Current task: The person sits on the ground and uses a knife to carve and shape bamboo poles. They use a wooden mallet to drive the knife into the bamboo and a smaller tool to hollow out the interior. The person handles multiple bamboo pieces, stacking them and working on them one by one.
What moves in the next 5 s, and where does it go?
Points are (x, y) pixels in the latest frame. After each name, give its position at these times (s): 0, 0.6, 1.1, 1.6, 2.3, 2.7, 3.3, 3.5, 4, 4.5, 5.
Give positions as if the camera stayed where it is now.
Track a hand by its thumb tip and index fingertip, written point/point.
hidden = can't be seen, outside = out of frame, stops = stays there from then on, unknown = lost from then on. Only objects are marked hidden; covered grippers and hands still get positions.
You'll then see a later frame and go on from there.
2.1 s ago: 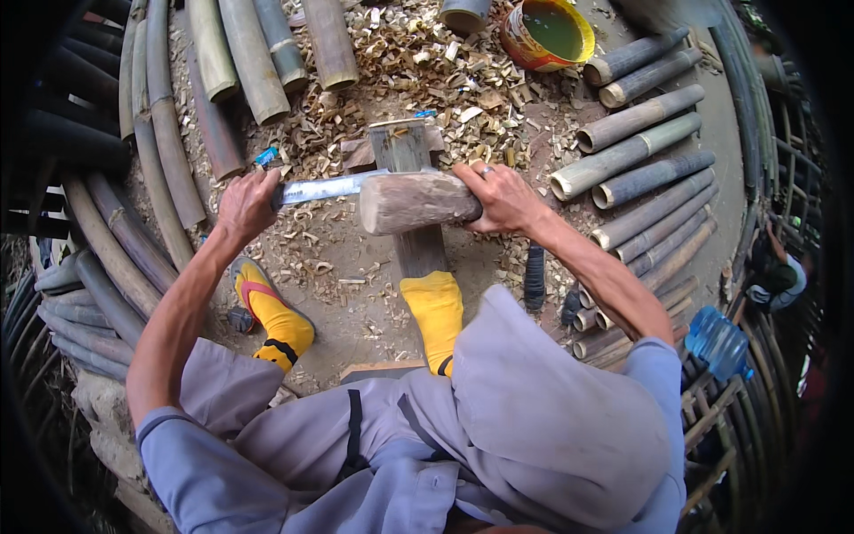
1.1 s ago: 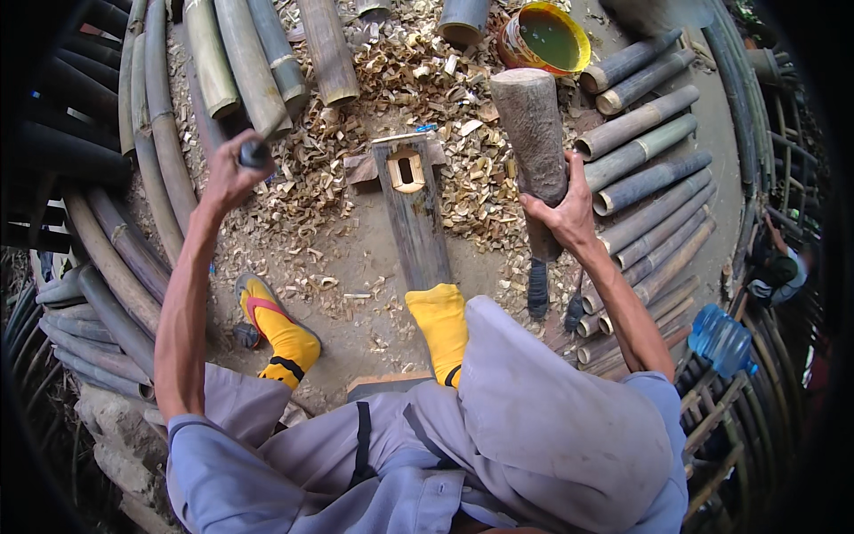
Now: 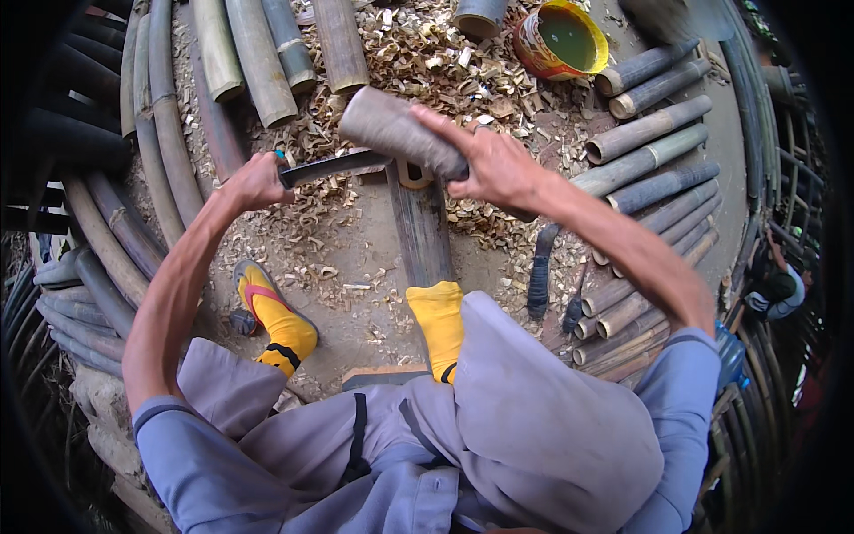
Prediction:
long straight machete: (334, 166) (338, 179) (350, 200) (343, 208) (342, 200) (344, 195) (317, 135) (305, 123) (337, 164) (336, 166) (359, 241)
wooden log mallet: (424, 144) (492, 128) (508, 201) (433, 275) (410, 286) (416, 335) (473, 141) (530, 143) (488, 182) (521, 177) (547, 192)
left hand: (285, 195)/(276, 186) (294, 215)/(291, 198) (285, 209)/(288, 197) (278, 212)/(279, 204) (271, 203)/(277, 191) (272, 201)/(278, 188) (276, 186)/(271, 168) (275, 168)/(271, 157) (288, 196)/(281, 182) (283, 197)/(274, 186) (293, 228)/(295, 215)
right hand: (447, 175)/(425, 93) (493, 181)/(506, 94) (505, 243)/(532, 175) (468, 304)/(452, 270) (465, 283)/(431, 267) (461, 288)/(430, 275) (487, 208)/(500, 133) (520, 184)/(552, 112) (505, 220)/(511, 140) (526, 220)/(537, 142) (533, 220)/(574, 154)

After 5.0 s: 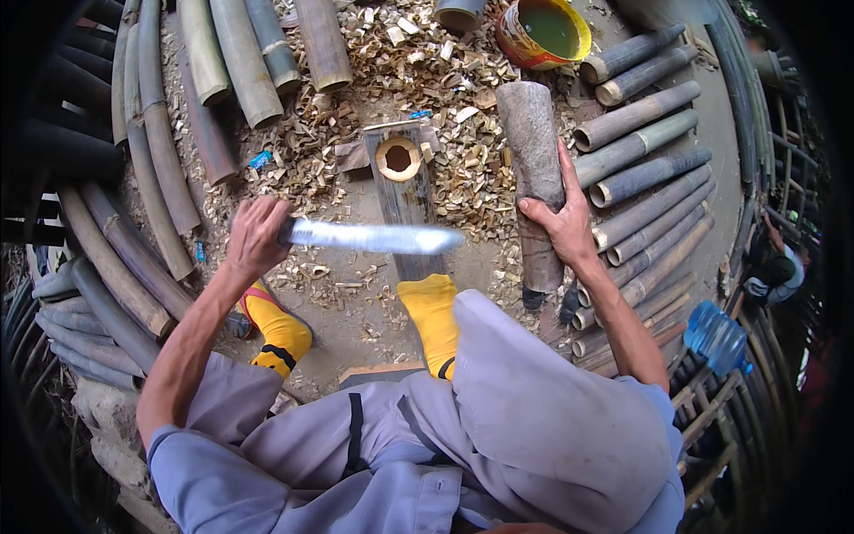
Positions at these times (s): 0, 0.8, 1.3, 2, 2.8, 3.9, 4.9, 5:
long straight machete: (350, 236) (321, 188) (489, 127) (636, 191) stops
wooden log mallet: (535, 176) (414, 185) (483, 250) (466, 220) stops
curved carving knife with black wrapped handle: (532, 300) (532, 300) (532, 300) (532, 300) (532, 300) (532, 300) (570, 222) (590, 169)
left hand: (282, 224)/(284, 210) (273, 210)/(274, 193) (519, 228)/(505, 205) (410, 228)/(408, 210) (388, 199)/(382, 181) (371, 211)/(360, 188) (365, 195)/(355, 178) (366, 196)/(358, 180)
right hand: (522, 205)/(561, 138) (452, 231)/(443, 168) (483, 264)/(513, 211) (536, 206)/(546, 186) (470, 86)/(480, 59) (521, 278)/(543, 261) (546, 208)/(565, 173) (564, 166)/(582, 136)

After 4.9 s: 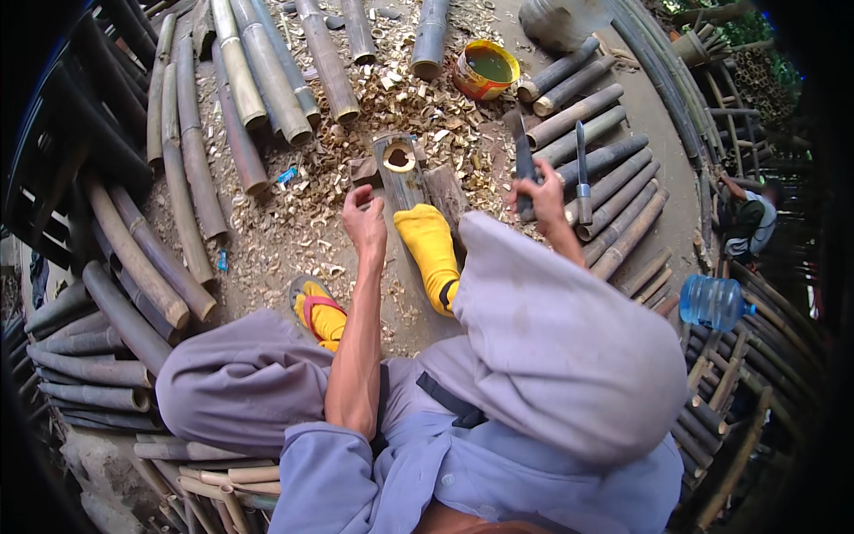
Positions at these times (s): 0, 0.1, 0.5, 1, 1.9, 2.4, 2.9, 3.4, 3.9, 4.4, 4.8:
curved carving knife with black wrapped handle: (526, 163) (526, 124) (516, 77) (389, 111) (390, 132) (476, 166) (449, 168) (431, 208) (441, 163) (440, 155) (430, 211)
left hand: (375, 200)/(367, 188) (375, 204)/(367, 192) (370, 178)/(366, 167) (400, 122)/(390, 120) (396, 145)/(389, 143) (477, 155)/(469, 165) (430, 170)/(447, 171) (420, 195)/(429, 206) (431, 163)/(444, 166) (430, 164)/(444, 164) (422, 196)/(431, 209)
right hand: (513, 183)/(522, 160) (517, 148)/(526, 129) (516, 86)/(521, 87) (468, 130)/(466, 116) (485, 104)/(487, 74) (474, 202)/(477, 164) (483, 179)/(461, 162) (451, 237)/(444, 215) (475, 182)/(464, 164) (469, 157)/(457, 153) (441, 234)/(444, 223)

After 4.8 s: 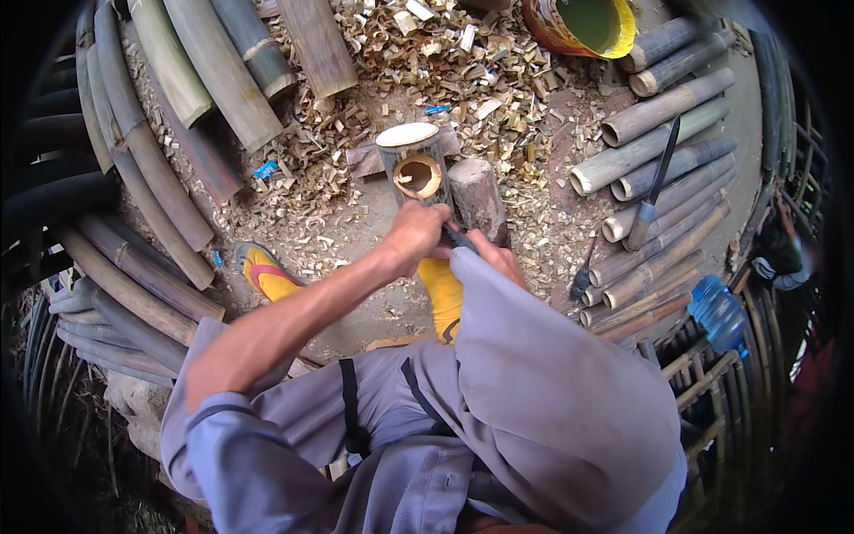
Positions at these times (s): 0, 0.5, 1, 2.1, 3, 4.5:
curved carving knife with black wrapped handle: (452, 235) (443, 145) (455, 155) (322, 233) (332, 234) (318, 222)
left hand: (445, 206)/(455, 224) (420, 156)/(439, 140) (431, 159)/(458, 147) (314, 247)/(309, 229) (313, 247)/(314, 228) (310, 237)/(308, 220)
right hand: (461, 260)/(467, 242) (466, 123)/(459, 115) (498, 141)/(486, 130) (350, 244)/(335, 219) (360, 250)/(340, 219) (352, 219)/(330, 203)

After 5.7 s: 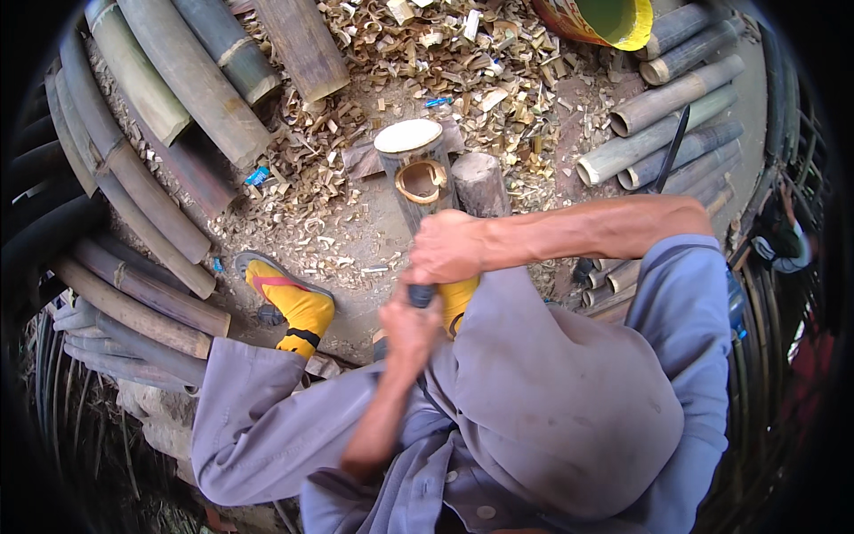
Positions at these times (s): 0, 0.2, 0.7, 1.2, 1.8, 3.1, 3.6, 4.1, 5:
curved carving knife with black wrapped handle: (422, 287) (410, 284) (330, 190) (325, 248) (341, 256) (350, 230) (490, 212) (466, 170) (502, 159)
left hand: (432, 295)/(414, 277) (419, 286)/(402, 267) (294, 193)/(297, 175) (332, 265)/(323, 241) (344, 274)/(337, 252) (383, 286)/(357, 263) (480, 180)/(485, 194) (438, 161)/(463, 152) (475, 167)/(491, 151)
right hand: (426, 267)/(419, 266) (415, 262)/(416, 259) (360, 197)/(342, 169) (360, 232)/(339, 225) (376, 252)/(355, 241) (431, 263)/(432, 200) (496, 235)/(500, 203) (510, 166)/(493, 145) (533, 138)/(516, 130)

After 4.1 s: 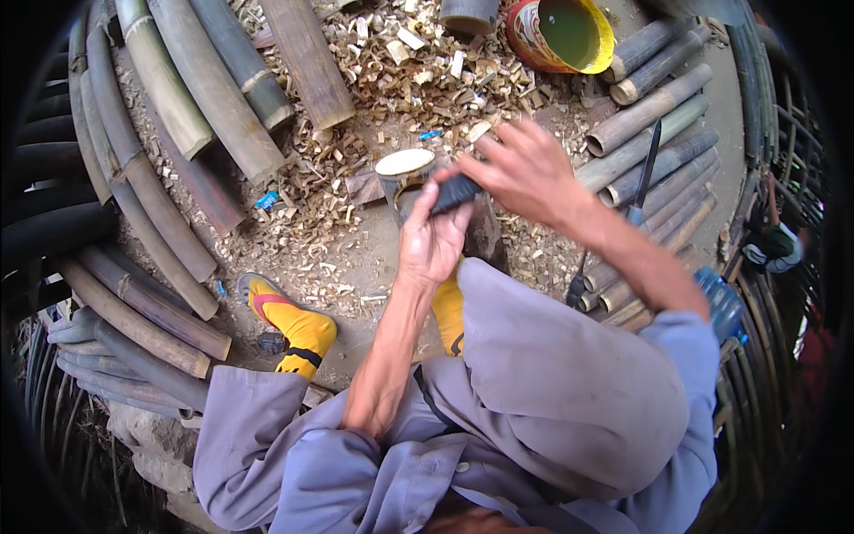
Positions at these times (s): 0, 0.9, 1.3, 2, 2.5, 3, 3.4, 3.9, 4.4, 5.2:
curved carving knife with black wrapped handle: (454, 192) (485, 181) (456, 257) (477, 244) (479, 214) (441, 167) (433, 154) (323, 221) (418, 311) (399, 305)
left hand: (429, 186)/(450, 177) (462, 190)/(476, 175) (443, 229)/(451, 247) (458, 222)/(472, 233) (469, 206)/(474, 211) (417, 182)/(447, 162) (445, 245)/(427, 202) (294, 231)/(300, 213) (421, 317)/(402, 297) (411, 299)/(393, 284)
right hand: (493, 186)/(476, 167) (511, 160)/(495, 154) (467, 281)/(469, 261) (492, 263)/(487, 241) (497, 231)/(498, 213) (472, 153)/(471, 144) (451, 233)/(466, 178) (341, 253)/(330, 214) (422, 288)/(400, 281) (408, 283)/(409, 279)

